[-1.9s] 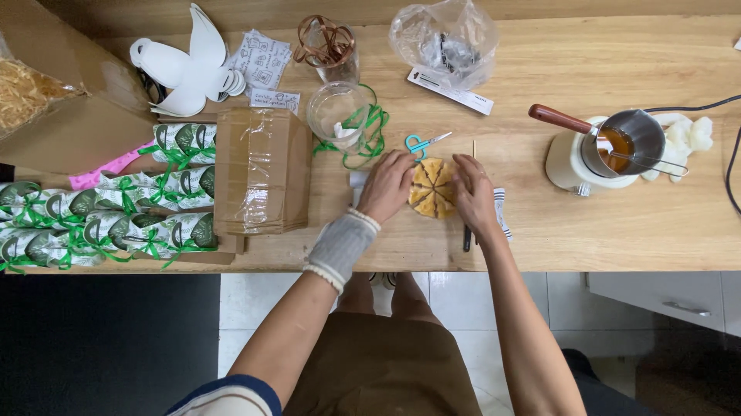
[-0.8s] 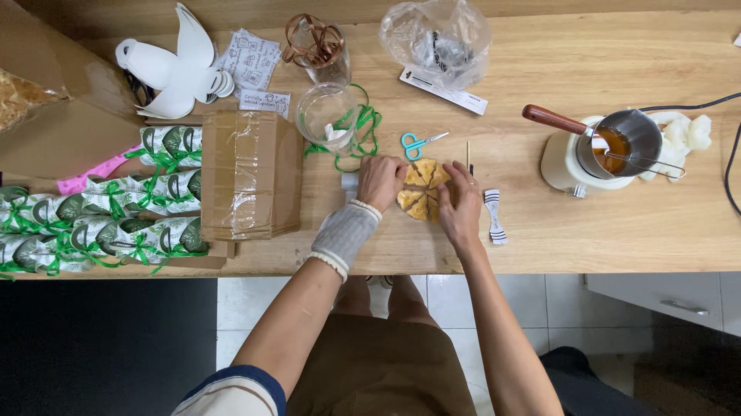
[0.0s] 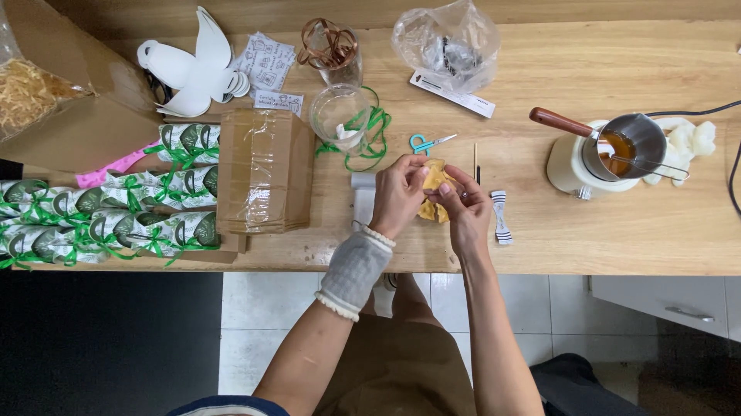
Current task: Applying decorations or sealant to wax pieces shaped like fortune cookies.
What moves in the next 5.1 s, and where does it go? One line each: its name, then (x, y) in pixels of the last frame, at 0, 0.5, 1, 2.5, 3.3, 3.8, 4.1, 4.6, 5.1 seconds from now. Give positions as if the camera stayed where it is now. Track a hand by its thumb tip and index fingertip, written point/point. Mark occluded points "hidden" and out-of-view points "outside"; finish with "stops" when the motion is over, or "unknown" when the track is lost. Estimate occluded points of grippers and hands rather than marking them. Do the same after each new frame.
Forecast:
yellow wedge-shaped wax pieces: (434, 177) (430, 178) (429, 174) (435, 171) (427, 180) (433, 185) (440, 191) (435, 207) (436, 208)
left hand: (426, 168)/(424, 161) (427, 171)/(429, 167) (428, 168)/(426, 164) (436, 174)/(438, 154) (414, 163)/(431, 177) (424, 187)/(430, 181) (431, 196)/(436, 176) (429, 212)/(439, 193) (433, 214)/(442, 196)
right hand: (443, 185)/(443, 168) (443, 177)/(436, 171) (437, 183)/(443, 181) (438, 179)/(445, 181) (439, 186)/(436, 173) (450, 188)/(447, 182) (454, 188)/(456, 180) (444, 200)/(441, 182) (443, 202)/(441, 187)

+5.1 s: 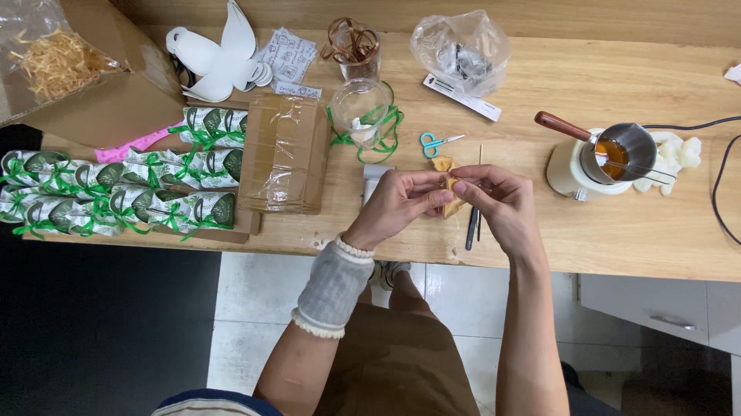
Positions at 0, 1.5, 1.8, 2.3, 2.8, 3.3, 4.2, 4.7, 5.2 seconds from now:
yellow wedge-shaped wax pieces: (450, 191) (450, 170) (440, 168) (441, 178) (439, 190) (450, 181) (454, 174) stops
left hand: (448, 195)/(455, 181) (435, 175)/(441, 157) (425, 176)/(435, 157) (413, 160)/(439, 150) (413, 168)/(437, 167) (433, 170)/(446, 164) (441, 167)/(448, 156) (444, 178)/(449, 155) (440, 177)/(446, 157)
right hand: (457, 186)/(455, 172) (459, 183)/(461, 167) (449, 183)/(456, 164) (440, 192)/(458, 174) (439, 206)/(453, 185) (453, 198)/(459, 180) (468, 178)/(462, 172) stops

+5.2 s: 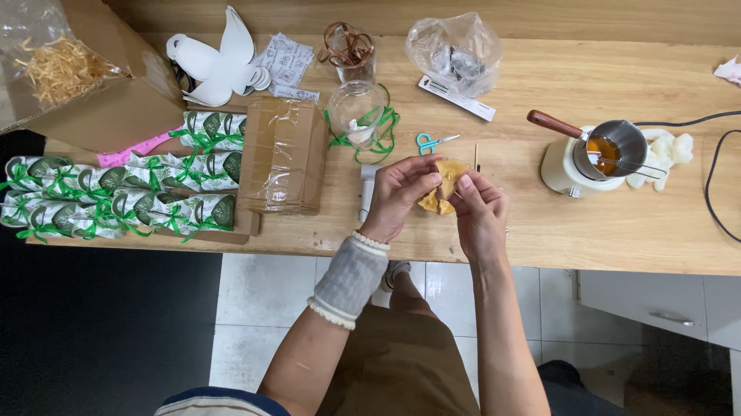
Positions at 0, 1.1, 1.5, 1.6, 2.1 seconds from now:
yellow wedge-shaped wax pieces: (450, 174) (469, 171) (471, 181) (469, 186) (462, 187)
left hand: (437, 178)/(442, 158) (445, 183)/(455, 170) (452, 186)/(459, 177) (453, 184)/(460, 179) (453, 188)/(452, 183)
right hand: (466, 176)/(452, 168) (457, 185)/(487, 182) (452, 195)/(477, 149) (452, 198)/(469, 154) (457, 203)/(462, 155)

